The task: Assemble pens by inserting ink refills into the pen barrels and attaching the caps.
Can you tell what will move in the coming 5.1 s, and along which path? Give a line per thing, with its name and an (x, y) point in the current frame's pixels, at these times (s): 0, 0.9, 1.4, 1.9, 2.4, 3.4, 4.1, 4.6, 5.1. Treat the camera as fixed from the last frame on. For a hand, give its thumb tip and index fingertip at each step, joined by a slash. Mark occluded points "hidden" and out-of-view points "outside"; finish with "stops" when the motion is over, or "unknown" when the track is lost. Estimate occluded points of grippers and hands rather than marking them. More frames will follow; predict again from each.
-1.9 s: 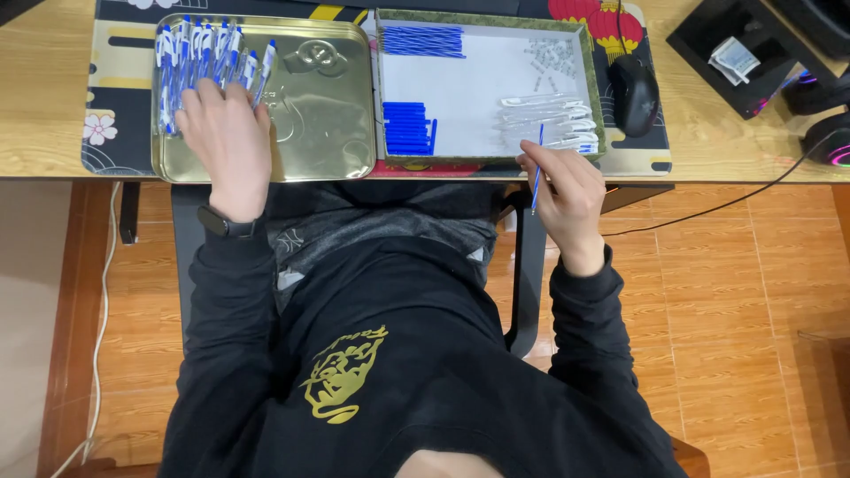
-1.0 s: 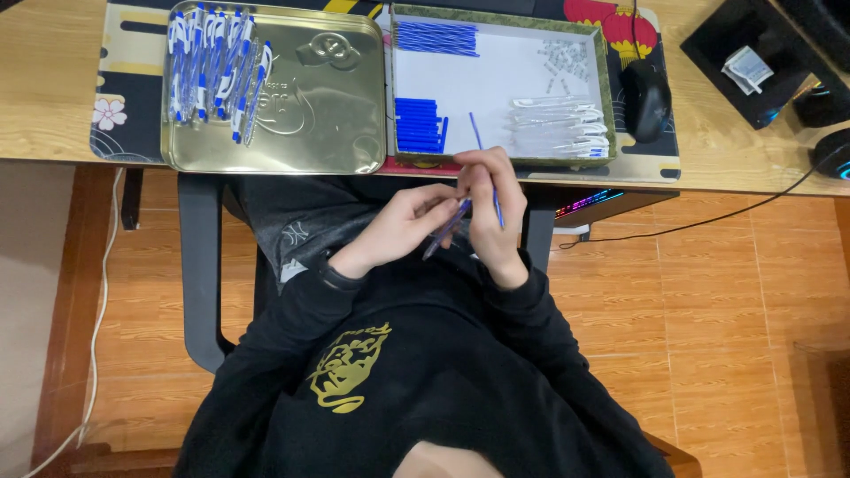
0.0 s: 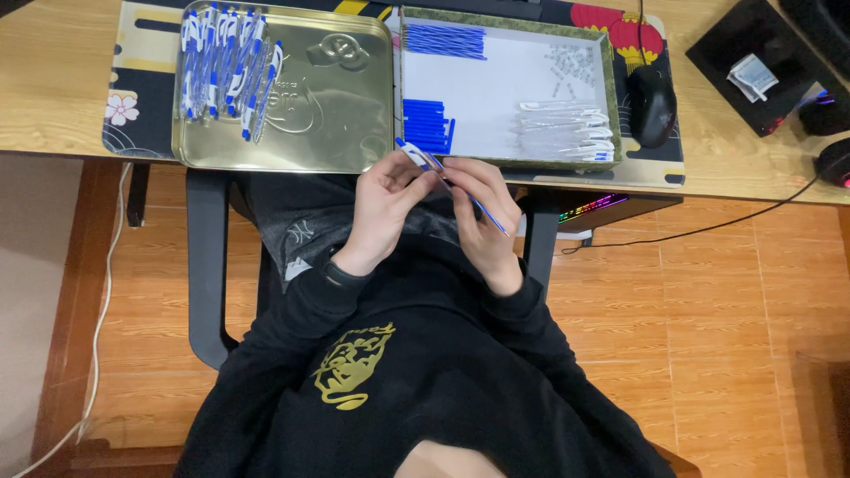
thin blue ink refill: (475, 203) (484, 198) (452, 177) (429, 166) (426, 161) (435, 163) (437, 165) (477, 196) (496, 184)
clear pen with white clip: (429, 166) (441, 184) (425, 180) (417, 175) (415, 172) (419, 173) (421, 175) (437, 182) (446, 192)
black computer mouse: (651, 105) (651, 105) (647, 100) (667, 119) (670, 124) (668, 119) (670, 120) (664, 131) (664, 131)
blue pen plunger cap: (402, 143) (412, 164) (388, 139) (377, 130) (375, 128) (381, 128) (385, 130) (419, 151) (463, 181)
left hand: (441, 174)/(433, 157) (440, 183)/(433, 169) (420, 173)/(427, 160) (408, 164)/(416, 159) (405, 162)/(413, 155) (411, 164)/(417, 159) (414, 164)/(424, 162) (444, 181)/(447, 173) (454, 201)/(445, 187)
right hand: (454, 182)/(446, 167) (463, 185)/(452, 177) (648, 94)/(667, 82) (654, 130)/(676, 102) (655, 136)/(678, 110) (652, 127)/(682, 102) (654, 127)/(688, 105) (469, 208)/(475, 170) (457, 180)/(454, 169)

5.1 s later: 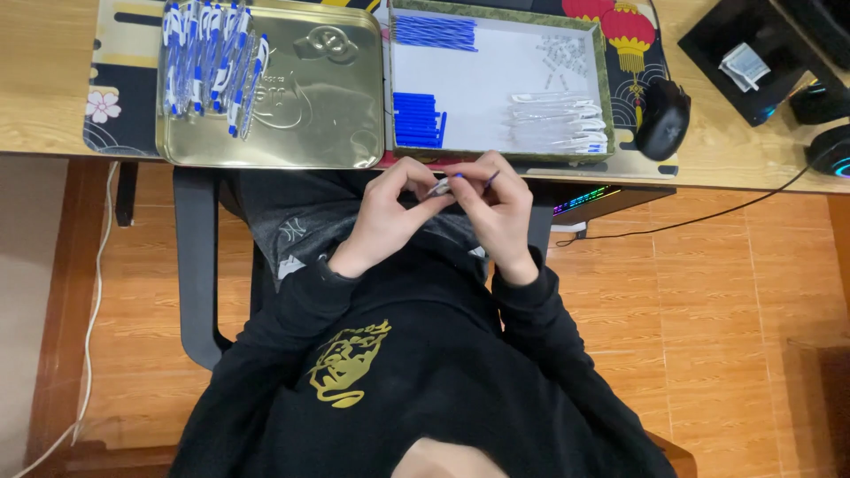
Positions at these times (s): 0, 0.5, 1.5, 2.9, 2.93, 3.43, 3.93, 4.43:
thin blue ink refill: (490, 179) (556, 127) (411, 100) (505, 111) (510, 106) (507, 96) (559, 56) (588, 33)
clear pen with white clip: (440, 189) (419, 185) (376, 168) (442, 90) (447, 83) (476, 72) (552, 51) (595, 39)
blue pen plunger cap: (457, 177) (494, 131) (425, 108) hidden hidden hidden hidden hidden
thin blue ink refill: hidden hidden hidden (424, 156) (425, 157) (426, 118) (430, 124) (431, 128)
left hand: (448, 197)/(438, 183) (426, 178)/(437, 174) (372, 150)/(395, 151) (426, 167)/(438, 170) (426, 169)/(438, 169) (418, 166)/(432, 162) (423, 171)/(433, 169) (423, 172)/(435, 170)
right hand: (451, 176)/(447, 164) (499, 107)/(494, 116) (400, 114)/(402, 118) (431, 97)/(424, 90) (436, 89)/(430, 84) (445, 80)/(431, 68) unknown

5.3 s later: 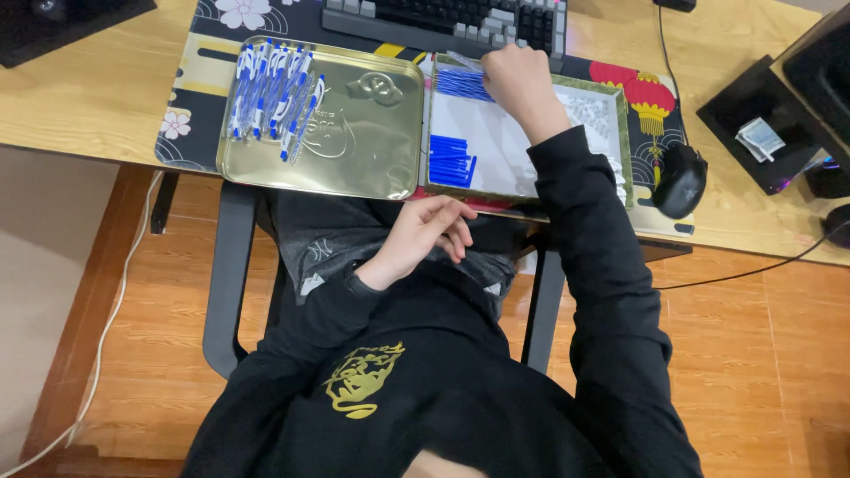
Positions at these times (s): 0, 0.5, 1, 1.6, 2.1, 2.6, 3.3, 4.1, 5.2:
thin blue ink refill: hidden hidden (561, 93) (585, 131) (591, 97) (601, 89) (534, 187) (496, 227) (507, 222)
clear pen with white clip: (467, 62) (462, 64) (546, 84) (578, 153) hidden hidden hidden hidden hidden
clear pen with white clip: (307, 118) (307, 118) (307, 118) (307, 118) (307, 118) (315, 100) (459, 173) (456, 182) (466, 207)
blue pen plunger cap: (321, 77) (321, 77) (321, 77) (321, 77) (321, 77) (318, 82) (361, 109) (428, 149) (472, 204)
thin blue ink refill: (464, 100) (463, 75) hidden hidden hidden hidden hidden hidden hidden
left hand: (458, 207)/(474, 219) (459, 208)/(475, 221) (464, 212)/(478, 224) (466, 213)/(480, 226) (350, 119)/(344, 110) (318, 128)/(317, 109) (437, 184)/(448, 162) (438, 179)/(441, 160) (470, 217)/(459, 201)
right hand: (496, 66)/(499, 79) (473, 69)/(484, 76) (558, 106)/(556, 83) (578, 145)/(583, 146) (592, 106)/(581, 117) (593, 101)/(581, 118) (519, 177)/(493, 181) (460, 201)/(454, 188) (477, 208)/(471, 197)

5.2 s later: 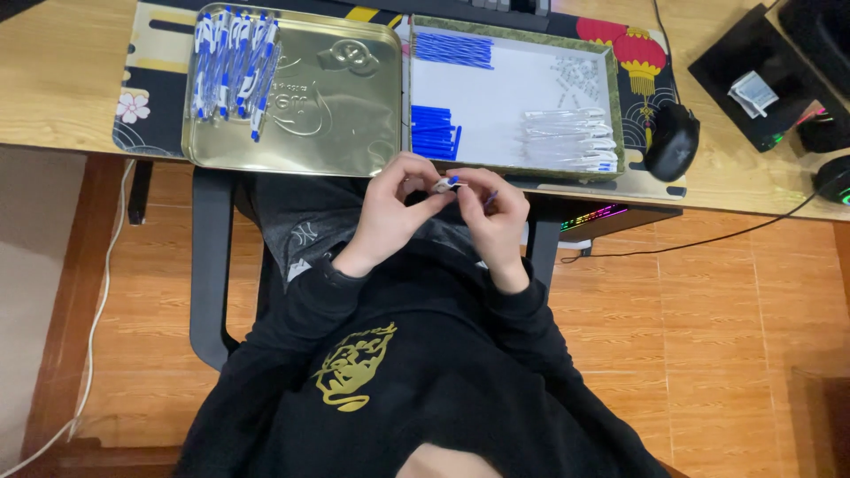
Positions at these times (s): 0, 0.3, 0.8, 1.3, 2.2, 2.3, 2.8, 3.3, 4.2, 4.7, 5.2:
thin blue ink refill: (490, 198) (539, 188) (465, 93) (419, 108) (477, 131) (467, 129) (575, 60) (580, 24) (467, 104) (517, 91) (554, 82)
clear pen with white clip: (442, 186) (450, 185) (406, 170) (392, 164) (445, 126) (425, 118) (550, 52) (563, 18) (451, 54) (434, 41) (544, 69)
blue pen plunger cap: (453, 181) (481, 173) (456, 103) (439, 116) hidden hidden hidden hidden hidden hidden hidden
thin blue ink refill: hidden hidden hidden hidden hidden hidden (460, 133) (450, 127) (430, 102) (439, 55) hidden
left hand: (452, 194)/(440, 177) (458, 192)/(455, 174) (411, 162)/(410, 147) (399, 157)/(399, 142) (418, 162)/(421, 156) (430, 171)/(431, 165) (437, 178)/(443, 170) (431, 173)/(436, 167) (422, 169)/(433, 150) (417, 168)/(436, 164) (417, 166)/(435, 167)
right hand: (458, 184)/(452, 173) (489, 166)/(483, 162) (454, 104)/(456, 106) (414, 123)/(416, 124) (436, 142)/(437, 130) (429, 137)/(429, 129) (537, 59)/(527, 56) (549, 40)/(554, 52) (436, 103)/(435, 103) (453, 49)/(465, 49) (552, 95)/(554, 69)

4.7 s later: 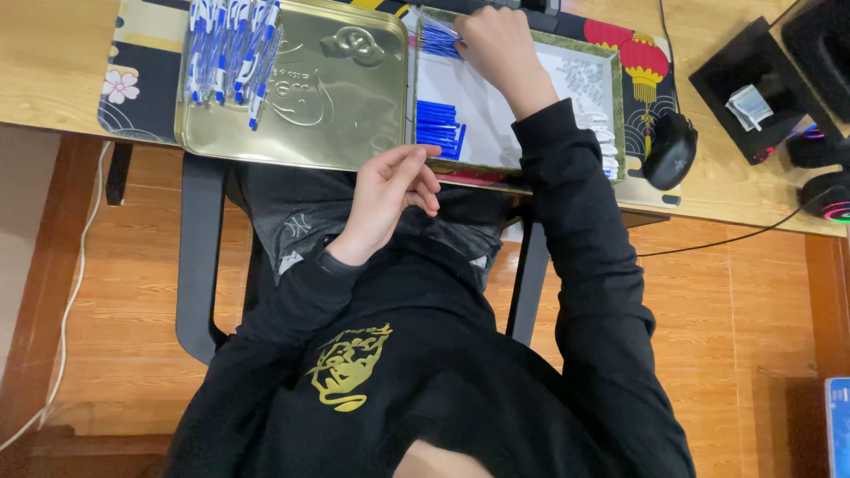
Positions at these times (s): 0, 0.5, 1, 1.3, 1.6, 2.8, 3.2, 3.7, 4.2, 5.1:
thin blue ink refill: (527, 81) (561, 74) (588, 104) (581, 106) (478, 198) (441, 130) (311, 382) hidden hidden (255, 69)
clear pen with white clip: (441, 25) (553, 61) (571, 116) hidden hidden hidden hidden hidden hidden hidden
black computer mouse: (669, 150) (669, 150) (669, 150) (669, 150) (669, 150) (644, 105) (643, 104) (650, 113) stops
left hand: (424, 154)/(443, 151) (424, 152)/(441, 154) (426, 151)/(442, 156) (442, 168)/(453, 159) (468, 202)/(474, 193) (450, 181)/(441, 173) (354, 306)/(374, 319) (271, 460)/outside (281, 466)/outside (305, 98)/(297, 90)
right hand: (459, 35)/(472, 35) (559, 87)/(562, 61) (582, 121)/(585, 123) (567, 116)/(559, 121) (482, 202)/(467, 195) (636, 112)/(647, 90) (639, 111)/(653, 84) (642, 115)/(662, 93) (631, 107)/(669, 79) (641, 109)/(665, 88)

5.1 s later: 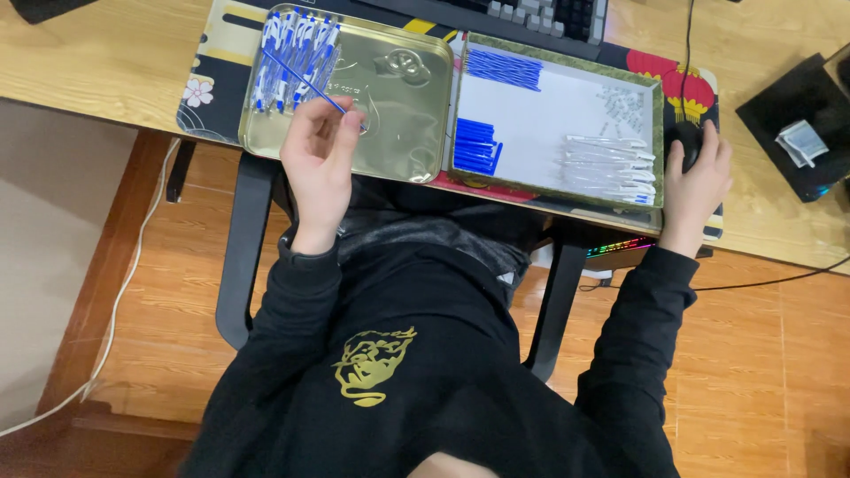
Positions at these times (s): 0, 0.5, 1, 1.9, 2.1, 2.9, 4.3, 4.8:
thin blue ink refill: (312, 88) (351, 82) (355, 80) (366, 84) (362, 83) (369, 82) (544, 198) (544, 204)
black computer mouse: (685, 147) (684, 144) (684, 147) (675, 132) (676, 135) (696, 152) (701, 163) (701, 163)
left hand: (353, 115)/(347, 108) (383, 124)/(364, 109) (383, 123)/(371, 105) (390, 126)/(380, 108) (387, 125)/(378, 108) (392, 124)/(384, 106) (331, 84)/(308, 81) (319, 84)/(312, 79)
right hand: (680, 143)/(706, 123) (677, 142)/(702, 122) (677, 144)/(698, 123) (661, 130)/(675, 106) (667, 134)/(684, 112) (691, 149)/(705, 136) (534, 193)/(532, 183) (532, 197)/(531, 186)

